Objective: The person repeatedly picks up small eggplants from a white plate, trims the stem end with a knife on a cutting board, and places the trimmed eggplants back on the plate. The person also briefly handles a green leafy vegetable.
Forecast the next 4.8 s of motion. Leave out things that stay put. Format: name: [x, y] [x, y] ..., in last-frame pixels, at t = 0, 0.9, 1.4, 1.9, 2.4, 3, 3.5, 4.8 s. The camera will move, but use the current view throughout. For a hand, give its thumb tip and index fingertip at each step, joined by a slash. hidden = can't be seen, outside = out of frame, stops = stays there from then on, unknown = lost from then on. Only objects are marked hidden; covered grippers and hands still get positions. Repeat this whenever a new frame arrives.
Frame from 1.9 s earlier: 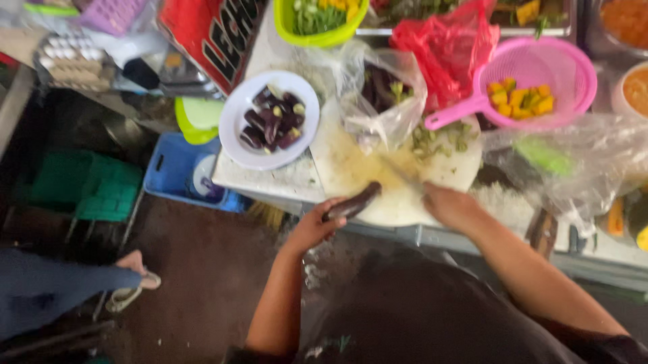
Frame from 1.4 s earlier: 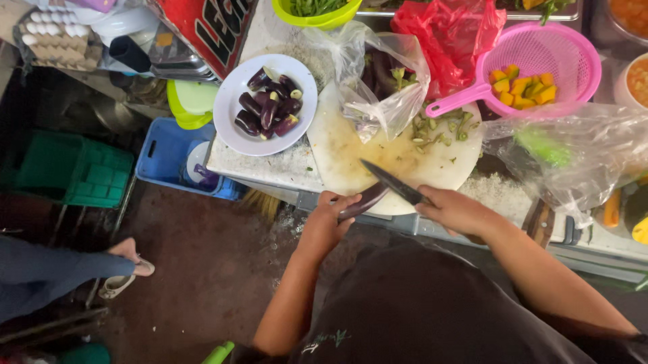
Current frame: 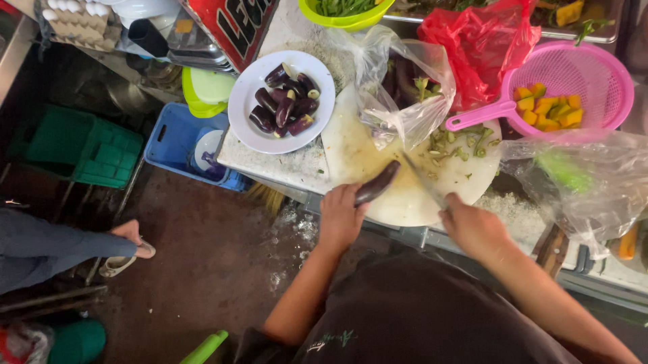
kitchen knife with wooden handle: [433, 192] [388, 183] [433, 188] [441, 182] [423, 197] [426, 196] [429, 196] [411, 187]
small purple eggplant: [373, 185] [373, 173] [393, 163] [358, 146] [238, 83] [242, 110] stops
small purple eggplant: hidden hidden hidden hidden hidden hidden [372, 119] [377, 195]
left hand: [366, 207]/[356, 185] [363, 196]/[351, 173] [404, 180]/[398, 153] [361, 164]/[351, 142] [248, 88]/[229, 80] [419, 79]/[431, 75] [354, 96]/[350, 75] [382, 187]/[378, 171]
right hand: [442, 216]/[452, 210] [405, 205]/[405, 191] [432, 205]/[438, 204] [437, 198]/[442, 202] [420, 213]/[434, 207] [426, 211]/[437, 208] [434, 214]/[441, 210] [424, 211]/[428, 201]

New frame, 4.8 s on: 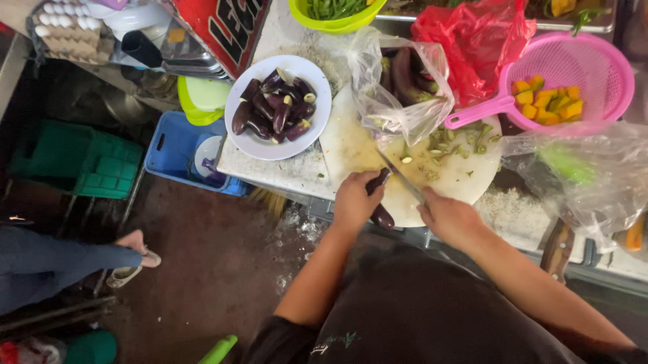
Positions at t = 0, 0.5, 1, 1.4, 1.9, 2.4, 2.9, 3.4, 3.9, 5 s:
kitchen knife with wooden handle: [410, 187] [415, 186] [410, 180] [384, 185] [376, 183] [429, 186] [436, 187] [434, 185] [432, 186] [443, 171]
small purple eggplant: [376, 197] [351, 190] [365, 176] [365, 171] [365, 172] [363, 161] [359, 146] [263, 90] [247, 102] [247, 102]
left hand: [381, 189]/[376, 173] [351, 182]/[350, 175] [373, 186]/[355, 161] [366, 185]/[356, 172] [362, 190]/[355, 174] [350, 164]/[344, 145] [362, 158]/[350, 126] [268, 97]/[245, 82] [241, 128]/[239, 121] [293, 181]/[269, 160]
right hand: [423, 210]/[428, 200] [421, 206]/[425, 188] [421, 205]/[430, 195] [401, 210]/[409, 199] [387, 205]/[388, 190] [429, 199]/[434, 201] [433, 200]/[436, 200] [431, 199]/[436, 199] [429, 202]/[437, 199] [444, 188]/[447, 188]

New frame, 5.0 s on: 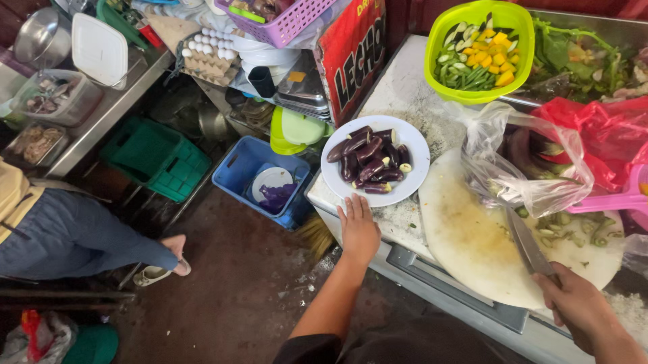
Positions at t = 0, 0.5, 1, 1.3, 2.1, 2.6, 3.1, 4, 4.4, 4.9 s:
kitchen knife with wooden handle: [536, 260] [538, 261] [534, 264] [539, 261] [536, 261] [535, 262] [541, 267] [523, 264] [535, 273] [500, 252]
clear plastic bag of eggplants: [524, 159] [524, 159] [524, 159] [524, 159] [524, 159] [524, 159] [537, 166] [516, 158] stops
left hand: [376, 224]/[361, 198] [382, 226]/[366, 197] [390, 225]/[376, 197] [391, 224]/[377, 196] [388, 221]/[377, 193] [394, 214]/[379, 189] [540, 172]/[551, 170] [472, 253]/[469, 231] [467, 251]/[465, 235] [472, 253]/[470, 236]
right hand: [537, 277]/[536, 279] [534, 277]/[532, 277] [532, 280]/[538, 286] [534, 278]/[538, 279] [533, 277]/[535, 281] [531, 277]/[536, 280] [537, 283]/[544, 290] [521, 290]/[536, 292] [533, 294]/[548, 296] [512, 286]/[523, 281]

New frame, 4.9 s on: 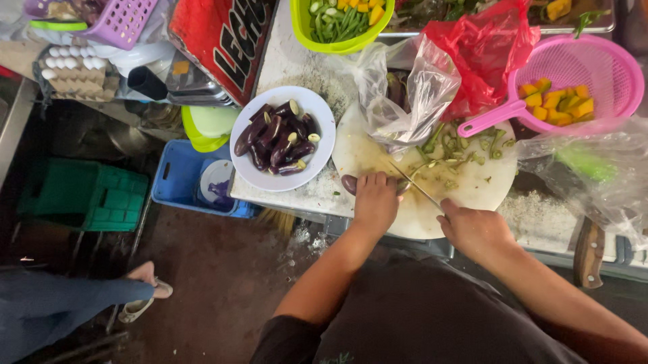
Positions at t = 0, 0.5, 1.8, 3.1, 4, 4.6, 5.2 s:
kitchen knife with wooden handle: [423, 192] [431, 191] [422, 197] [476, 174] [476, 170] [395, 190] [442, 176]
small purple eggplant: [375, 185] [372, 190] [404, 190] [298, 125] [304, 134] [307, 140] [307, 140]
small purple eggplant: hidden hidden hidden hidden [396, 88] [293, 163] [375, 185]
clear plastic bag of eggplants: [407, 92] [407, 92] [407, 92] [407, 92] [413, 95] [425, 82] [425, 82]
left hand: [401, 200]/[394, 185] [404, 199]/[396, 177] [393, 217]/[390, 199] [313, 137]/[300, 105] [385, 78]/[388, 70] [295, 169]/[282, 153] [392, 187]/[397, 174]
right hand: [441, 221]/[450, 212] [445, 211]/[442, 191] [440, 220]/[430, 193] [472, 190]/[471, 193] [468, 185]/[469, 186] [407, 212]/[412, 201] [441, 194]/[455, 188]

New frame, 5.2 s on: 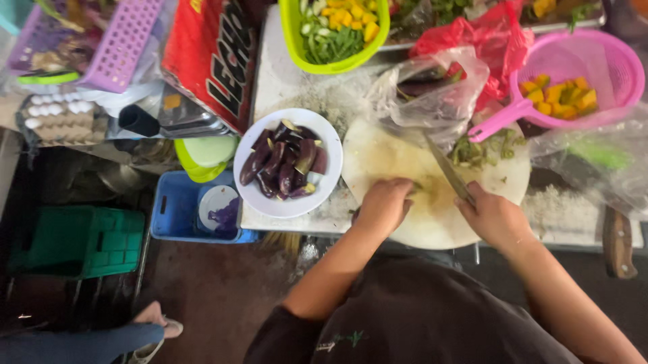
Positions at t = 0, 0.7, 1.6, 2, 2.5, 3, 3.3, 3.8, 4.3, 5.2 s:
kitchen knife with wooden handle: [456, 182] [423, 187] [438, 189] [429, 186] [437, 187] [474, 187] [471, 194] [416, 187] [403, 190] [462, 179]
small purple eggplant: [390, 198] [408, 209] [387, 211] [379, 208] [401, 195] [424, 181] [406, 185] [410, 180] [405, 181] [338, 154]
left hand: [407, 198]/[411, 185] [411, 205]/[409, 189] [395, 201]/[392, 180] [383, 200]/[390, 183] [396, 185]/[403, 170] [427, 166]/[432, 158] [394, 196]/[399, 178] [398, 205]/[389, 184] [394, 205]/[385, 186] [344, 160]/[333, 149]
right hand: [458, 200]/[470, 193] [436, 219]/[448, 213] [440, 210]/[449, 202] [432, 208]/[441, 196] [443, 205]/[447, 203] [473, 212]/[484, 206] [478, 225]/[485, 213] [428, 217]/[438, 209] [421, 223]/[428, 214] [462, 199]/[463, 200]

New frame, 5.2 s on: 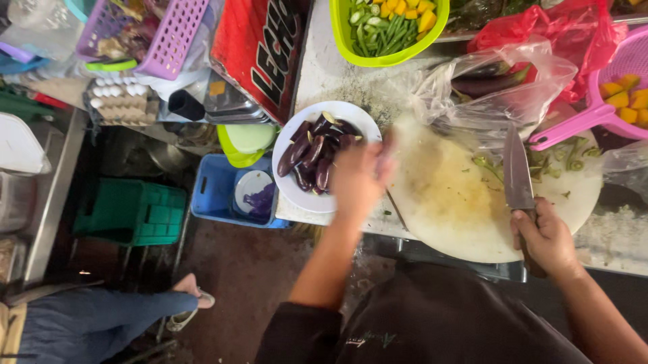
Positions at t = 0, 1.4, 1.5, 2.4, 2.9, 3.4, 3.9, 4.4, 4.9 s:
kitchen knife with wooden handle: [519, 192] [526, 183] [526, 184] [535, 182] [517, 190] [467, 195] [492, 189] [456, 200] [451, 196]
small purple eggplant: [383, 157] [309, 174] stops
small purple eggplant: hidden hidden hidden [374, 150] [453, 210] [442, 219] [435, 215] [448, 196] [440, 201]
clear plastic bag of eggplants: [493, 90] [484, 79] [483, 77] [478, 83] stops
left hand: [389, 163]/[377, 151] [497, 81]/[492, 73] [478, 61]/[482, 63] [379, 113]/[364, 115] [457, 201]/[448, 172] [448, 203]/[444, 187] [442, 195]/[434, 167] [435, 216]/[418, 204] [430, 217]/[418, 203]
right hand: [517, 214]/[518, 215] [522, 209]/[525, 203] [521, 208]/[524, 205] [528, 204]/[529, 201] [515, 213]/[523, 205] [486, 228]/[494, 219] [493, 212]/[501, 198] [475, 233]/[483, 225] [462, 224]/[466, 213]

